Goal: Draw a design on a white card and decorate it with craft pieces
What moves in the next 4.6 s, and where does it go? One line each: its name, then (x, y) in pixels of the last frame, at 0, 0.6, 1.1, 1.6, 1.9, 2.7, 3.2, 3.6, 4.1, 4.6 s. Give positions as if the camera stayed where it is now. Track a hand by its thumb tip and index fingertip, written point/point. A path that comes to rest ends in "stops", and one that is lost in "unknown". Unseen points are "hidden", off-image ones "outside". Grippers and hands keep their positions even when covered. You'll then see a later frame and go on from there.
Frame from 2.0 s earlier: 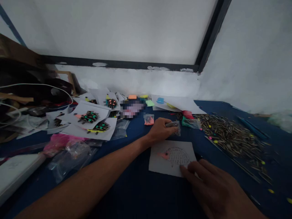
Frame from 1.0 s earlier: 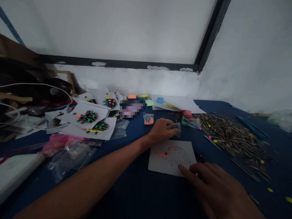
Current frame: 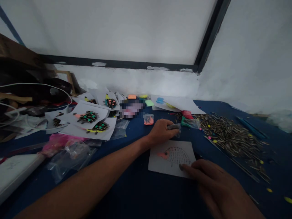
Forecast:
dark oval craft piece: (181, 167) (180, 173) stops
right hand: (204, 177)/(183, 168) (204, 177)/(182, 169) (203, 181)/(183, 169) (194, 139)/(188, 138) (184, 132)/(179, 130) (183, 134)/(181, 133) (192, 129)/(191, 128) (187, 132)/(184, 131) (186, 133)/(182, 133) (186, 134)/(182, 132)

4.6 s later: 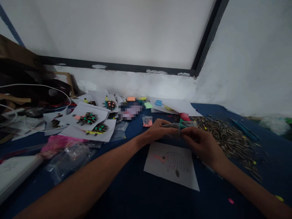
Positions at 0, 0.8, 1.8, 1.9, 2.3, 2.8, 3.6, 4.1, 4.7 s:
left hand: (181, 131)/(173, 134) (183, 133)/(175, 135) (183, 132)/(175, 135) (182, 132)/(175, 135) (181, 132)/(177, 135) (183, 134)/(178, 137) (183, 136)/(178, 138) (181, 136)/(175, 137) (183, 128)/(178, 132)
right hand: (183, 136)/(180, 134) (184, 141)/(182, 140) (183, 136)/(181, 138) (182, 136)/(181, 138) (183, 136)/(180, 137) (181, 138)/(180, 138) (182, 137)/(181, 137) (183, 137)/(181, 139) (192, 136)/(189, 139)

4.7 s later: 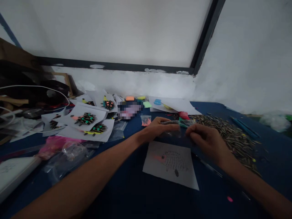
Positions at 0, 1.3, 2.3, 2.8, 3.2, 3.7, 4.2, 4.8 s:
white card with hedgehog drawing: (170, 164) (172, 158) (175, 157) (175, 157) (175, 157) (175, 157) (175, 157) (175, 150)
small clear bag of dark craft pieces: (172, 127) (172, 126) (172, 126) (171, 126) (172, 127) (172, 126) (169, 123) (169, 122)
left hand: (181, 126)/(177, 131) (180, 124)/(176, 129) (179, 124)/(176, 129) (178, 125)/(175, 129) (178, 125)/(174, 130) (177, 124)/(173, 130) (174, 121)/(172, 125) (174, 119)/(171, 125)
right hand: (190, 135)/(187, 138) (189, 140)/(191, 143) (191, 139)/(188, 143) (181, 146)/(182, 148) (180, 144)/(181, 149) (181, 145)/(181, 148) (193, 142)/(194, 147) (186, 134)/(185, 137)

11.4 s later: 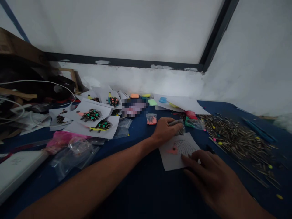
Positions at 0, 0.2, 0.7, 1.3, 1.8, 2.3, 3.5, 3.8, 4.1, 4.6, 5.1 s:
white card with hedgehog drawing: (180, 151) (180, 151) (180, 151) (181, 153) (175, 156) stops
small clear bag of dark craft pieces: (177, 125) (178, 126) (178, 125) (178, 125) (176, 122) (181, 129) (185, 127) (185, 128) (185, 130) (186, 131) (188, 131)
dark oval craft piece: (182, 157) (183, 157) (173, 161) stops
left hand: (184, 125)/(178, 130) (184, 125)/(178, 130) (183, 125)/(178, 130) (185, 122)/(180, 129) (180, 119)/(177, 122) (189, 124)/(185, 127) (190, 123)/(186, 129) (189, 124)/(187, 128) (190, 126)/(188, 131) (194, 128)/(192, 131) (196, 125)/(192, 130)
right hand: (190, 166)/(183, 160) (191, 168)/(183, 162) (202, 153)/(201, 156) (191, 133)/(188, 136) (191, 139)/(193, 145) (188, 131)/(190, 140) (194, 127)/(193, 134) (194, 130)/(190, 133) (194, 129)/(192, 136) (195, 129)/(196, 138) (197, 128)/(199, 131)

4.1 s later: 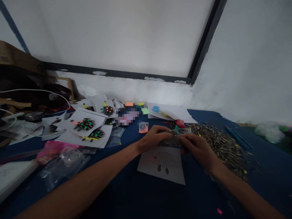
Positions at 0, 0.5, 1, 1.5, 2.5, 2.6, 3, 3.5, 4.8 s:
small clear bag of dark craft pieces: (171, 139) (171, 139) (173, 139) (172, 139) (170, 137) (170, 137) (169, 141) (169, 143) (174, 132)
right hand: (179, 137)/(177, 144) (178, 138)/(180, 145) (181, 137)/(183, 139) (178, 139)/(178, 140) (177, 139)/(180, 141) (177, 139)/(181, 140) (176, 140)/(179, 147) (177, 138)/(180, 147) (180, 135)/(182, 140)

